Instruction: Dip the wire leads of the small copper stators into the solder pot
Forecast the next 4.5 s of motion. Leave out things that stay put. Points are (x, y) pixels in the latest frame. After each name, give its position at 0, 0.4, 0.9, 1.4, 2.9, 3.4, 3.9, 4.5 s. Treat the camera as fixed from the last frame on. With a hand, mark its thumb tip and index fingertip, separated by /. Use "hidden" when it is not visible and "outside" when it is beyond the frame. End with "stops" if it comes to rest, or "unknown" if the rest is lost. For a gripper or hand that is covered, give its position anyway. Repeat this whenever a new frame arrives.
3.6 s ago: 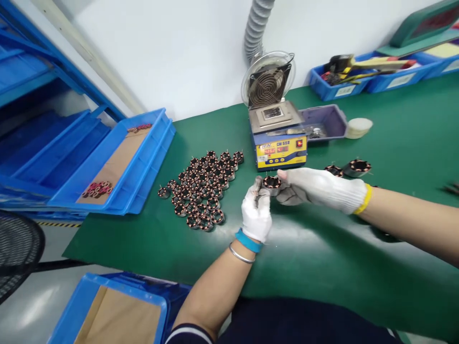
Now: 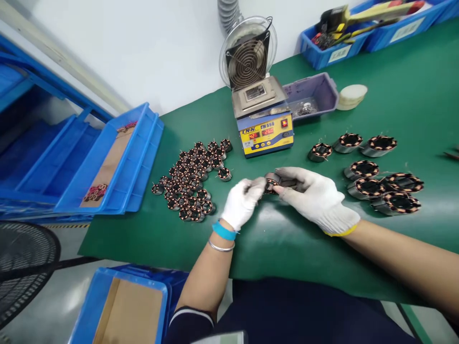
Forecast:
small copper-wound stator: (272, 183) (274, 177) (274, 178) (280, 159) (245, 122) (252, 177) (253, 133) (253, 87)
small copper-wound stator: (224, 174) (224, 174) (224, 174) (224, 174) (224, 174) (224, 174) (234, 175) (247, 175)
left hand: (262, 179)/(256, 191) (268, 185)/(257, 197) (251, 177)/(257, 193) (238, 185)/(248, 190) (271, 177)/(254, 161) (258, 185)/(250, 165) (251, 180)/(233, 166) (269, 188)/(258, 178)
right hand: (271, 185)/(271, 171) (275, 181)/(277, 167) (273, 184)/(277, 168) (280, 165)/(285, 145) (253, 122)/(259, 105) (253, 169)/(261, 178) unknown

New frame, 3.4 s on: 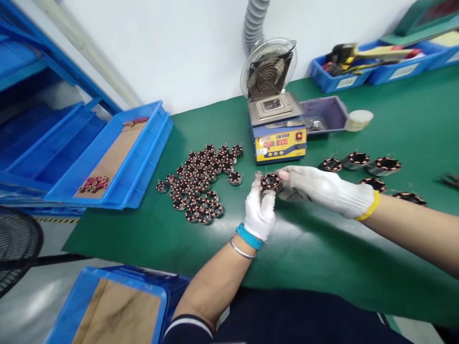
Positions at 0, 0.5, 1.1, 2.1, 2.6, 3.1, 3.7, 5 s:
small copper-wound stator: (270, 183) (274, 140) (277, 99) (357, 151) (407, 183) stops
small copper-wound stator: (235, 178) (245, 179) (257, 181) (270, 195) (273, 198) (271, 198) (270, 195) (284, 184)
left hand: (271, 191)/(262, 172) (261, 186)/(244, 171) (278, 196)/(267, 186) (270, 195)/(270, 199) (274, 203)/(273, 196) (282, 203)/(274, 188) (269, 200)/(263, 177) (264, 186)/(259, 193)

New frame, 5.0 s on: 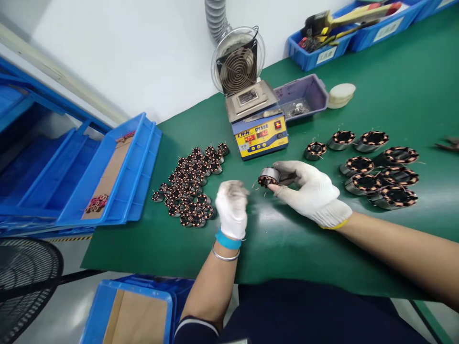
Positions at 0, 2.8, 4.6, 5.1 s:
small copper-wound stator: (268, 177) hidden (263, 129) (317, 164)
left hand: (244, 184)/(243, 190) (238, 175)/(221, 163) (262, 181)/(243, 165) (255, 180)/(227, 166)

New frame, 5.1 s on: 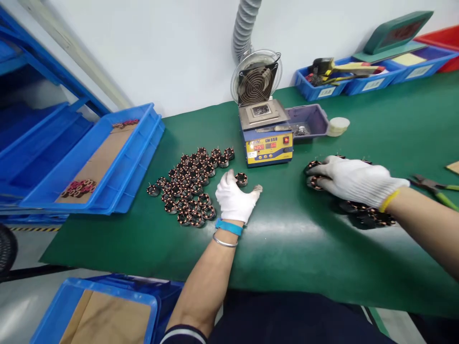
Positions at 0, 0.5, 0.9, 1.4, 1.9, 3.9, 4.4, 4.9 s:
small copper-wound stator: (315, 181) (330, 180) stops
small copper-wound stator: (242, 179) (254, 190) (261, 198) (271, 192) (276, 161) (265, 183) (264, 102) (265, 103)
left hand: (256, 187)/(231, 170) (263, 191)/(250, 184) (268, 205)/(265, 181) (268, 210)/(265, 216) (251, 177)/(253, 183) (265, 193)/(253, 170) (235, 184)/(214, 172) (244, 184)/(226, 170)
right hand: (312, 178)/(308, 176) (258, 197)/(252, 183) (264, 202)/(258, 186) (271, 195)/(269, 179) (276, 161)/(276, 147) (258, 180)/(260, 176) (259, 102)/(264, 90) (260, 102)/(264, 92)

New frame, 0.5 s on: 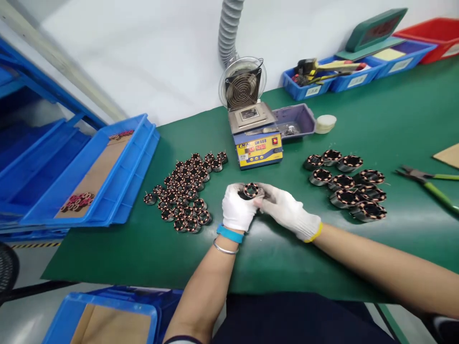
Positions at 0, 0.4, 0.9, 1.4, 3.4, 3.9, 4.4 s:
small copper-wound stator: (250, 191) (257, 199) (266, 193) (268, 161) (259, 184) (253, 105) (254, 106)
left hand: (258, 191)/(244, 186) (263, 205)/(259, 182) (262, 211)/(259, 217) (243, 179)/(247, 185) (259, 193)/(246, 171) (230, 186)/(209, 176) (239, 186)/(221, 173)
right hand: (252, 198)/(247, 184) (259, 202)/(253, 187) (265, 195)/(263, 180) (267, 162)/(267, 148) (250, 181)/(253, 177) (247, 105)/(251, 93) (249, 105)/(252, 95)

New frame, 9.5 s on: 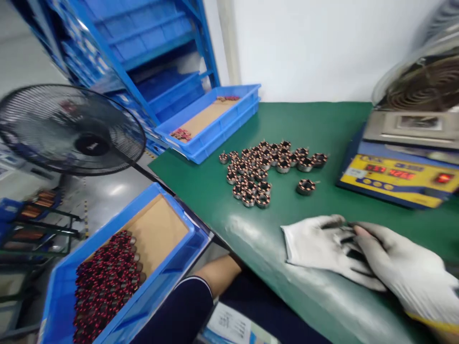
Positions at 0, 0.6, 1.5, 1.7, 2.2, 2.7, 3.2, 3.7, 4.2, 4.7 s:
left hand: (342, 217)/(364, 235) (345, 221)/(358, 234) (346, 221)/(368, 237) (342, 220)/(365, 235) (343, 220)/(361, 234) (345, 225)/(355, 232) (344, 223)/(354, 231) (339, 220)/(354, 231) (341, 219)/(360, 228) (337, 216)/(355, 224)
right hand: (358, 232)/(354, 232) (351, 230)/(337, 225) (345, 228)/(333, 224) (350, 229)/(335, 223) (351, 230)/(341, 227) (355, 231)/(349, 229) (356, 232)/(347, 227) (351, 231)/(343, 227) stops

